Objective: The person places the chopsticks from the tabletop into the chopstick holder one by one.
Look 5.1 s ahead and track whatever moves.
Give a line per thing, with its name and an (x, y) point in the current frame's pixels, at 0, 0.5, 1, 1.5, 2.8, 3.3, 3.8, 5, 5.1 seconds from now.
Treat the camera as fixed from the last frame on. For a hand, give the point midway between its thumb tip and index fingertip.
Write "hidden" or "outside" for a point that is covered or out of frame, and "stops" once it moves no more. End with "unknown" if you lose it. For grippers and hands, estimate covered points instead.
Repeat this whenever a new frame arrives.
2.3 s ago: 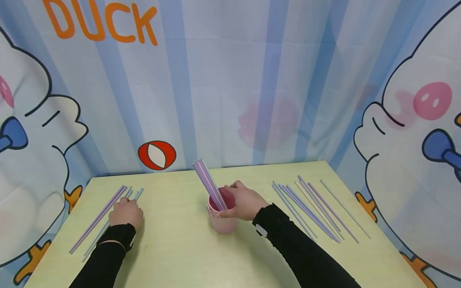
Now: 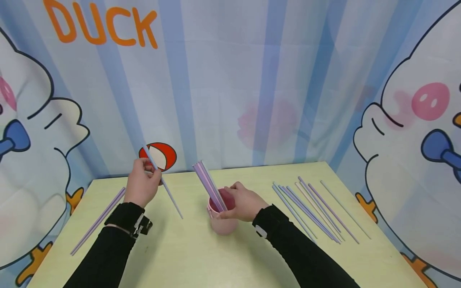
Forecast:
blue chopstick: (163, 182) (178, 169) (190, 172) (200, 182) (206, 189) stops
pale green chopstick: (133, 208) (133, 208) (133, 208) (133, 208) (133, 208) (133, 208) (135, 199) (152, 202) (152, 201)
left hand: (161, 164) (171, 152) (185, 156) (196, 168) (188, 188) (149, 199) (139, 205) (154, 199) (155, 195)

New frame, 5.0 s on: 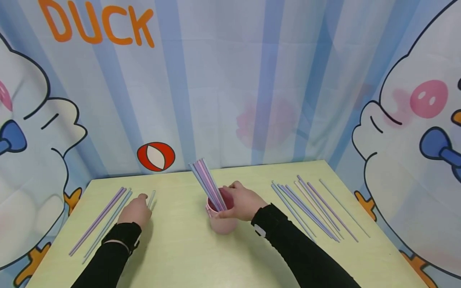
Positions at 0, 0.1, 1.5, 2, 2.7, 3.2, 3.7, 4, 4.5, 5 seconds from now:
pale green chopstick: (150, 202) (150, 201) (182, 170) (193, 178) (202, 187) stops
blue chopstick: (108, 226) (108, 226) (108, 226) (108, 226) (108, 226) (108, 226) (108, 226) (108, 226) (122, 201) (125, 202)
left hand: (152, 199) (153, 195) (173, 151) (186, 160) (196, 174) (195, 178) (165, 191) (142, 199) (135, 206) (134, 205)

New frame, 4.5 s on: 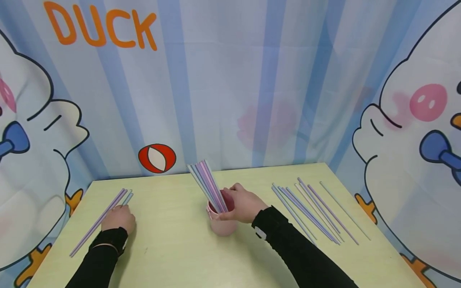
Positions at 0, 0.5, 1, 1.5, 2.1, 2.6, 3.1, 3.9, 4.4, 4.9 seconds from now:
blue chopstick: (128, 201) (130, 202) (140, 210) (149, 207) (156, 208) (169, 181) (179, 170) (193, 179) (199, 186) (203, 191)
left hand: (136, 207) (135, 206) (142, 206) (151, 202) (158, 176) (161, 156) (168, 148) (185, 160) (192, 171) (196, 177)

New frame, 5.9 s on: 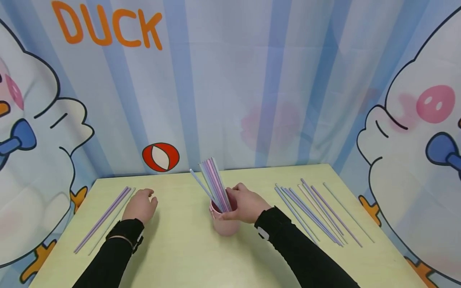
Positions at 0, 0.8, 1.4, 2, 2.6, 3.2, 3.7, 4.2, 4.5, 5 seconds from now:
pale green chopstick: (112, 222) (130, 195) (132, 196) (147, 204) (161, 209) (160, 205) (173, 180) (182, 169) (190, 174) (197, 180)
left hand: (159, 192) (141, 203) (139, 204) (145, 204) (159, 205) (167, 182) (167, 158) (174, 151) (181, 154) (188, 162)

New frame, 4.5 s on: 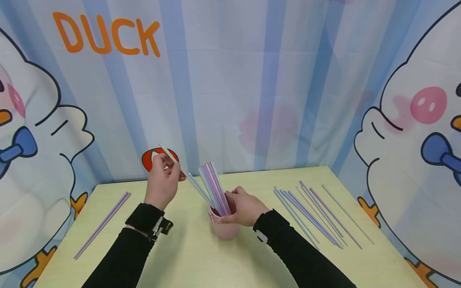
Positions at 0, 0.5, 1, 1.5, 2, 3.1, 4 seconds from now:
pale green chopstick: (188, 178) (195, 183) (200, 189) (206, 193) stops
purple chopstick: (103, 226) (103, 226) (103, 226) (103, 226) (103, 226) (122, 203) (133, 207)
left hand: (179, 158) (187, 166) (194, 175) (199, 181) (197, 185) (133, 209) (135, 209)

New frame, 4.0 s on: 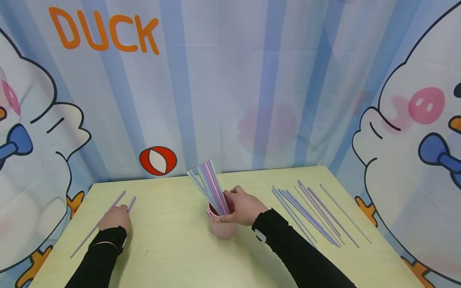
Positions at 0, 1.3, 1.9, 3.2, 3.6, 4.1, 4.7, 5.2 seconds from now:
purple chopstick: (130, 206) (151, 219) (162, 192) (189, 177) (195, 183) (200, 190) (204, 195) (203, 194)
left hand: (133, 208) (157, 193) (162, 172) (182, 161) (188, 168) (195, 180) (196, 185) (174, 190)

